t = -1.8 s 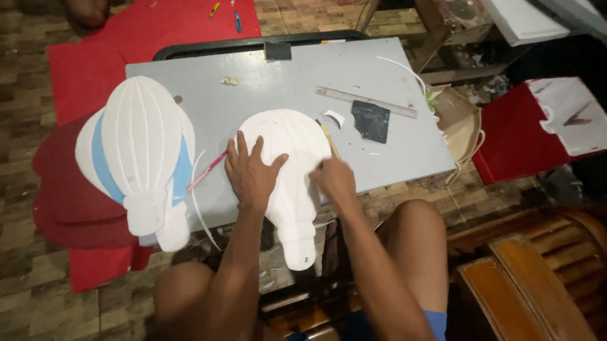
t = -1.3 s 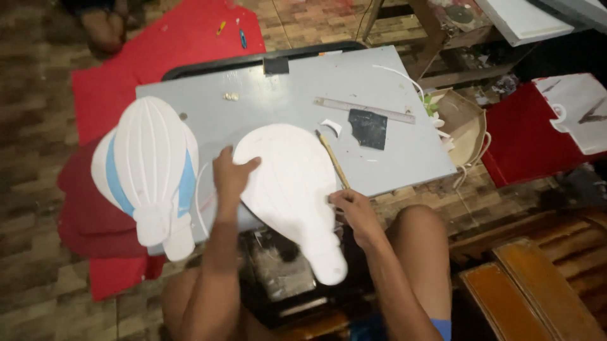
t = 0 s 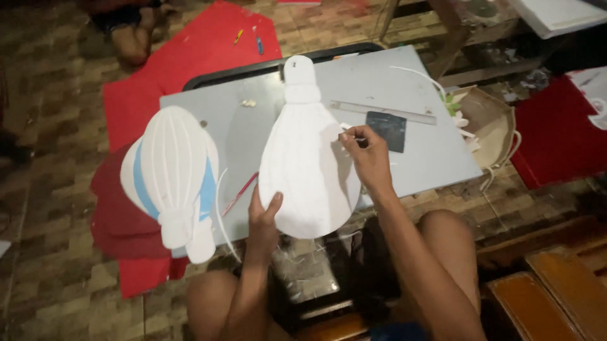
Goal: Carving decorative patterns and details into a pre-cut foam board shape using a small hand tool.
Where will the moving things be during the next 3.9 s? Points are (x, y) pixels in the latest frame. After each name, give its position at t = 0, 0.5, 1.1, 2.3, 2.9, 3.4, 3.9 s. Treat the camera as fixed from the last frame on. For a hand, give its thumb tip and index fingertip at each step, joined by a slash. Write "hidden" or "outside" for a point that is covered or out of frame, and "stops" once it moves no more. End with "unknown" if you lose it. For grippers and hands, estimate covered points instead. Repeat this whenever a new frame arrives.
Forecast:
small folded dark sandpaper piece: (343, 136) (294, 129) (286, 157) (290, 183) (310, 206) (304, 188) hidden
right hand: (342, 138)/(344, 136) (294, 127)/(296, 129) (284, 161)/(289, 160) (290, 185)/(292, 183) (297, 216)/(297, 210) (292, 197)/(294, 194) (341, 253)/(343, 248)

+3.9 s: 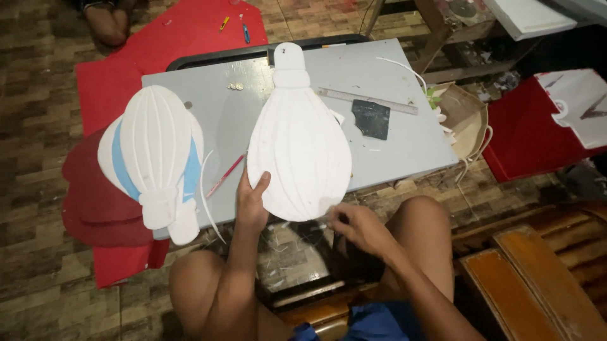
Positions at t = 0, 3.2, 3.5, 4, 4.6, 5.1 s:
white foam hot-air balloon cutout: (297, 145) (282, 97) (285, 95) (291, 87) (301, 100) (310, 110)
small folded dark sandpaper piece: hidden hidden (325, 244) (341, 238) (355, 225) (370, 175)
left hand: (270, 172)/(259, 154) (252, 138)/(244, 125) (253, 152)/(245, 126) (266, 157)/(253, 128) (270, 156)/(257, 131) (271, 158)/(263, 134)
right hand: (330, 228)/(333, 224) (311, 247)/(302, 245) (333, 243)/(326, 241) (342, 240)/(342, 237) (359, 227)/(359, 232) (394, 180)/(401, 178)

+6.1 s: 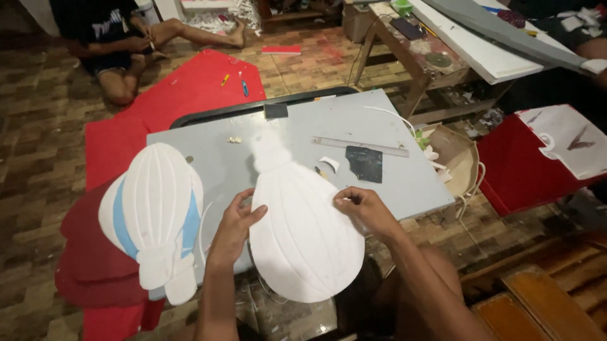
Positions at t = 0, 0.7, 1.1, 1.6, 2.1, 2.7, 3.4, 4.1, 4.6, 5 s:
white foam hot-air balloon cutout: (303, 225) (287, 237) stops
small folded dark sandpaper piece: (343, 200) (276, 181) (270, 178) (269, 180) (269, 180) (276, 187) (270, 182) (300, 211) (303, 198) (275, 179)
right hand: (337, 204)/(334, 202) (279, 186)/(279, 179) (273, 183)/(272, 177) (272, 183)/(270, 179) (272, 184)/(272, 180) (279, 191)/(279, 188) (272, 186)/(273, 183) (295, 217)/(295, 214) (293, 206)/(296, 201) (271, 185)/(271, 181)

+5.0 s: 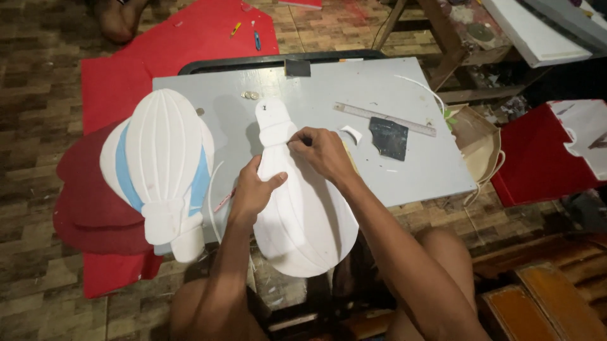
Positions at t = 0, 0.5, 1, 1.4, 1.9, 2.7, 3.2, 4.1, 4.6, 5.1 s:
small folded dark sandpaper piece: (299, 141) (314, 164) (335, 213) (339, 210) (337, 217) (336, 222) (347, 262) (316, 161) (293, 144) (309, 161)
right hand: (294, 147)/(293, 143) (304, 170)/(307, 167) (324, 218)/(323, 215) (333, 215)/(333, 213) (323, 224)/(325, 221) (332, 226)/(334, 224) (335, 266)/(335, 265) (310, 163)/(312, 159) (289, 150)/(288, 145) (300, 167)/(302, 164)

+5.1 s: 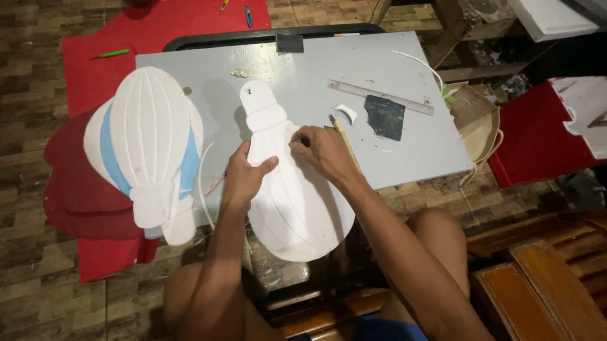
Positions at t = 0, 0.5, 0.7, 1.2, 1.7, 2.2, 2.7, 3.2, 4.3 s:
white foam hot-air balloon cutout: (296, 184) (293, 184) (293, 183) (296, 182) (301, 165) (281, 148) (284, 99) (363, 54) (288, 95)
small folded dark sandpaper piece: (302, 141) (320, 172) (328, 186) (340, 239) (357, 206) (349, 177) (341, 150) (417, 58) (382, 108)
left hand: (275, 159)/(264, 148) (275, 159)/(262, 146) (276, 159)/(262, 145) (271, 160)/(260, 146) (273, 154)/(259, 132) (242, 143)/(223, 127) (242, 144)/(234, 139) (288, 184)/(288, 186) (252, 134)/(246, 114)
right hand: (292, 147)/(294, 144) (310, 177)/(311, 174) (317, 191)/(317, 189) (330, 242)/(333, 239) (353, 232)/(355, 230) (289, 152)/(283, 136) (349, 150)/(350, 151) (421, 53)/(422, 56) (388, 105)/(389, 99)

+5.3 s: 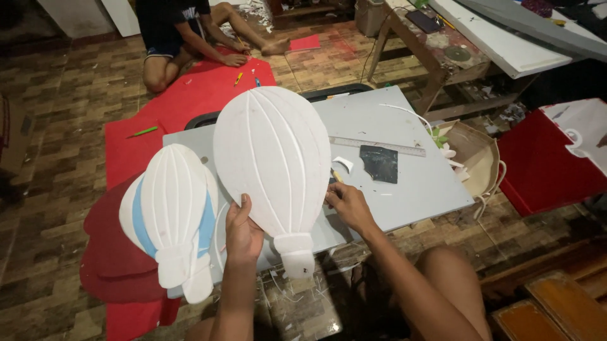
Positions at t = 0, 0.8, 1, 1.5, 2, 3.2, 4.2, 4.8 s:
white foam hot-air balloon cutout: (273, 169) (279, 173) (243, 165) (266, 183) (302, 191) (311, 214) stops
small folded dark sandpaper piece: (329, 190) (314, 195) (310, 196) hidden hidden hidden hidden hidden
wooden-handled carving knife: (338, 177) (338, 177) (338, 177) (342, 186) (362, 161) (346, 178) (288, 184) (278, 182)
left hand: (243, 197)/(248, 190) (250, 199)/(245, 191) (226, 198)/(220, 191) (246, 203)/(236, 193) (276, 206)/(271, 196) (268, 205)/(263, 198) (265, 207)/(254, 195) (264, 208)/(253, 194)
right hand: (326, 195)/(324, 194) (335, 164)/(335, 150) (322, 208)/(316, 207) (341, 202)/(351, 194) (355, 174)/(362, 176) (349, 189)/(347, 173) (295, 197)/(289, 177) (284, 193)/(281, 173)

